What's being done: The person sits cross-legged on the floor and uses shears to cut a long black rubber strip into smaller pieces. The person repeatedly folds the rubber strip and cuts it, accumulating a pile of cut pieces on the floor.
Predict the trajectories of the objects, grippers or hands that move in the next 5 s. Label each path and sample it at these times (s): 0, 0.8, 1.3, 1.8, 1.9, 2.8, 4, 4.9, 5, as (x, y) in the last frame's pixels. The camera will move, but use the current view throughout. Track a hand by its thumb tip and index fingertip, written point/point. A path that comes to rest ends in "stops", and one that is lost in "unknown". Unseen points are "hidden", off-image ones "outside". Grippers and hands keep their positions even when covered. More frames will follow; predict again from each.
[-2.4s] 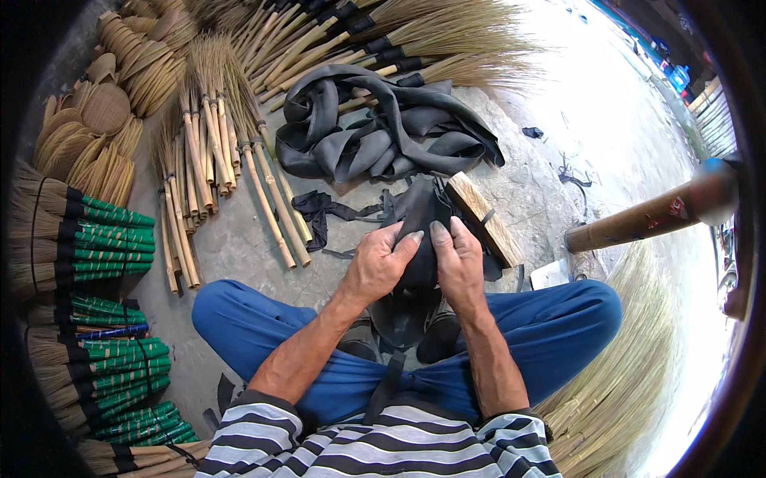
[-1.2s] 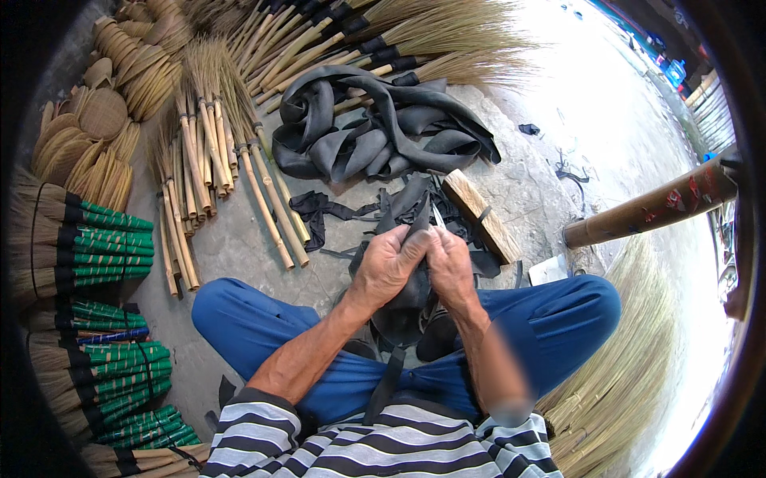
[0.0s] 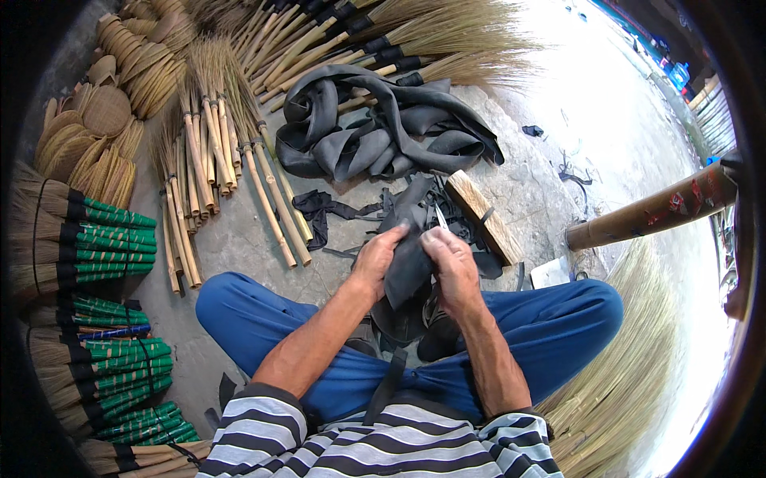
large shears with wrapped handles: (442, 220) (442, 220) hidden hidden hidden hidden (447, 233) (458, 195) (462, 194)
long black rubber strip: (408, 263) (403, 245) (398, 200) (393, 205) (410, 213) (418, 240) (322, 115) (376, 210) (377, 210)
left hand: (404, 222)/(420, 232) (396, 296)/(387, 275) (378, 169)/(388, 160) (355, 164)/(381, 160) (360, 166)/(396, 166) (376, 172)/(391, 169) (276, 95)/(303, 77) (370, 177)/(383, 168) (376, 184)/(389, 174)
right hand: (427, 237)/(419, 247) (455, 163)/(448, 160) (431, 202)/(409, 213) (401, 228)/(399, 215) (422, 192)/(413, 187) (494, 123)/(483, 139) (448, 247)/(460, 245) (431, 214)/(433, 213) (435, 210)/(437, 207)

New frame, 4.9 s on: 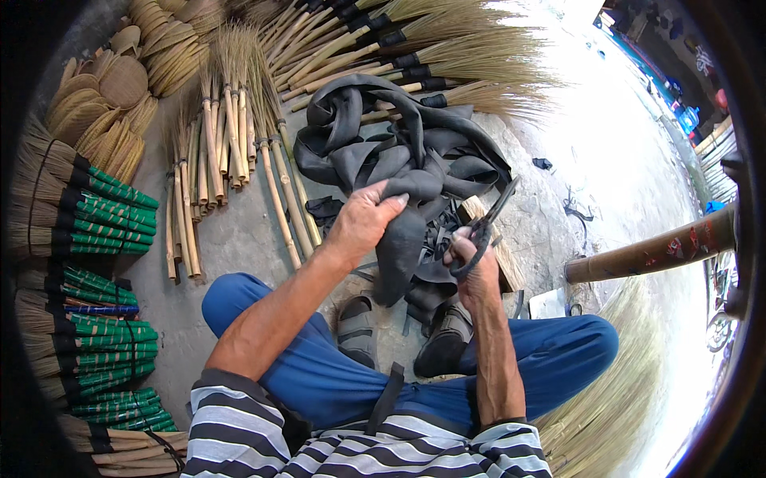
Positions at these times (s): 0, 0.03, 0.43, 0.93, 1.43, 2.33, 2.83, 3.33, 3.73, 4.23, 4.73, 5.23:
large shears with wrapped handles: (485, 223) (490, 223) (484, 191) (495, 172) (585, 80) (503, 115) (530, 122) (548, 221) (490, 279) (466, 289) (455, 298) (454, 304)
long black rubber strip: (405, 227) (406, 228) (428, 244) (453, 235) (493, 187) (477, 212) (486, 198) (448, 191) (430, 207) (423, 257) (415, 280) (413, 292)
left hand: (404, 195)/(416, 187) (409, 203)/(421, 195) (430, 242)/(441, 224) (441, 266)/(447, 252) (444, 247)/(445, 249) (484, 178)/(482, 147) (490, 168)/(499, 173) (450, 152)/(458, 148) (428, 177)/(435, 177) (433, 235)/(440, 234) (430, 261)/(437, 259) (430, 279)/(436, 276)
right hand: (454, 237)/(455, 236) (459, 234)/(459, 231) (459, 225)/(459, 200) (485, 199)/(483, 186) (560, 107)/(564, 97) (503, 155)/(505, 143) (507, 155)/(510, 149) (538, 233)/(510, 246) (497, 287)/(465, 309) (483, 292)/(452, 333) (466, 300)/(454, 345) (458, 300)/(448, 345)

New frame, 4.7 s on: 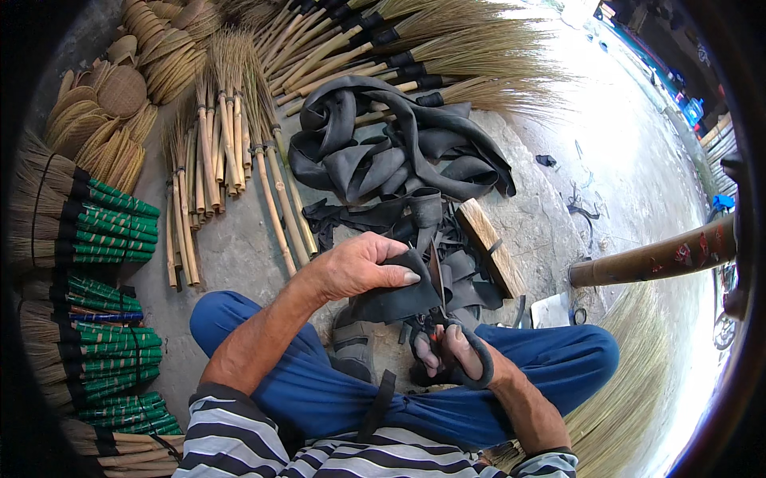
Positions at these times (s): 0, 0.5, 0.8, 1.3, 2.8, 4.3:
large shears with wrapped handles: (440, 315) (440, 321) (438, 320) (436, 321) (701, 113) (507, 264)
long black rubber strip: (397, 296) (397, 308) (393, 309) (390, 315) (533, 205) (423, 177)
left hand: (413, 277)/(423, 274) (413, 295)/(422, 291) (410, 293)/(417, 288) (407, 300)/(415, 296) (428, 267)/(437, 255) (416, 116)/(423, 107)
right hand: (450, 319)/(440, 364) (443, 318)/(435, 362) (439, 323)/(443, 366) (441, 321)/(439, 362) (646, 118)/(648, 108) (492, 294)/(494, 280)

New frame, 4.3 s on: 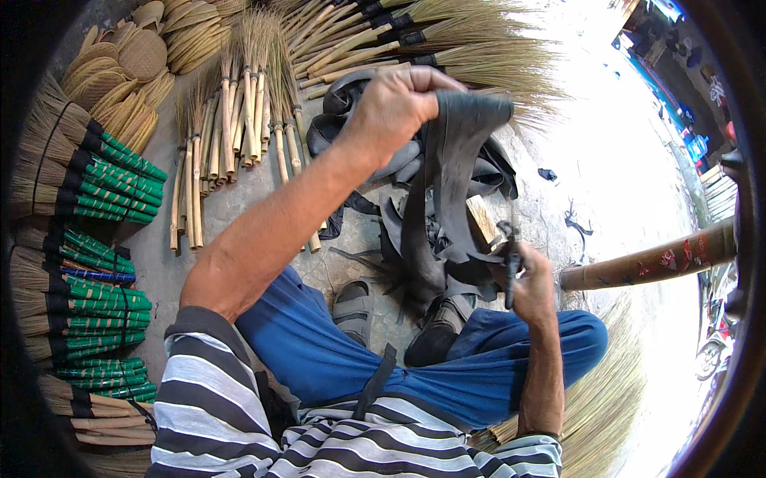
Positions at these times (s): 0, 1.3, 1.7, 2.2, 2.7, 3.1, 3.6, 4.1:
large shears with wrapped handles: (512, 243) (484, 131) (482, 131) (483, 132) (484, 143) (604, 49) (671, 54) (684, 165)
long black rubber strip: (458, 149) (434, 187) (430, 194) (429, 193) (434, 199) (519, 141) (546, 108) (543, 208)
left hand: (459, 101)/(465, 96) (420, 183)/(445, 164) (437, 166)/(447, 161) (431, 167)/(442, 159) (436, 174)/(444, 167) (454, 241)/(464, 218) (463, 191)/(430, 171) (411, 116)/(413, 110)
right hand: (497, 268)/(501, 257) (465, 164)/(469, 155) (457, 163)/(462, 156) (455, 160)/(458, 154) (460, 170)/(465, 164) (569, 93)/(552, 70) (626, 112)/(621, 71) (650, 191)/(621, 163)

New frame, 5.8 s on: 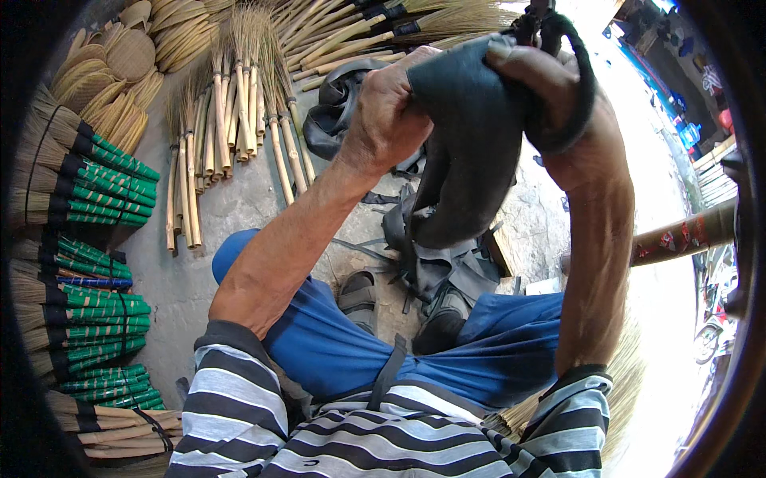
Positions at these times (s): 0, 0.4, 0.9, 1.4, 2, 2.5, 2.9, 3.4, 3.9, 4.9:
large shears with wrapped handles: (545, 30) (528, 46) (509, 66) (535, 25) (534, 61) (532, 90) (529, 111) (498, 181) (466, 228) (452, 242)
long black rubber strip: (470, 131) (465, 135) (455, 146) (473, 128) (501, 114) (527, 119) (459, 158) (435, 203) (401, 173) (409, 203)
left hand: (446, 72)/(455, 63) (438, 81)/(450, 84) (437, 106)/(454, 104) (462, 152)/(475, 138) (449, 187)/(449, 189) (448, 203)/(437, 195) (478, 180)/(480, 159) (442, 179)/(446, 174) (396, 148)/(404, 144) (419, 184)/(422, 185)
right hand: (504, 69)/(494, 57) (495, 66)/(481, 84) (476, 84)/(476, 92) (498, 41)/(492, 39) outside outside (487, 136)/(482, 130) (467, 196)/(465, 198) (469, 235)/(443, 270) (467, 249)/(450, 293)

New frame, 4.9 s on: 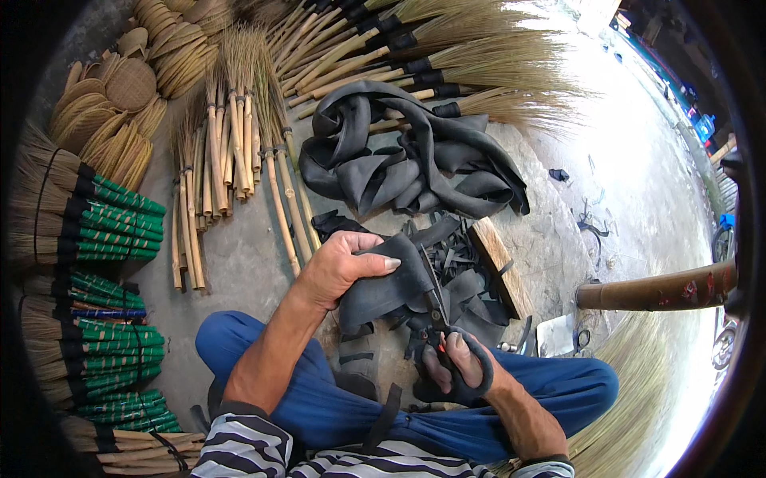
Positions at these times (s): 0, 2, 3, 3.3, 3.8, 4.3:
large shears with wrapped handles: (439, 320) (650, 262) (671, 319) (673, 320) (667, 322) (667, 322)
long black rubber strip: (385, 287) (147, 416) hidden hidden hidden hidden
left hand: (396, 265)/(403, 262) (124, 403)/(120, 396) (477, 302)/(477, 287) (471, 319)/(481, 306) (468, 279)/(465, 273) (455, 255)/(458, 252)
right hand: (452, 333)/(435, 373) (651, 262)/(637, 254) (658, 323)/(631, 331) (657, 328)/(633, 330) (639, 330)/(634, 317) (643, 330)/(626, 325)

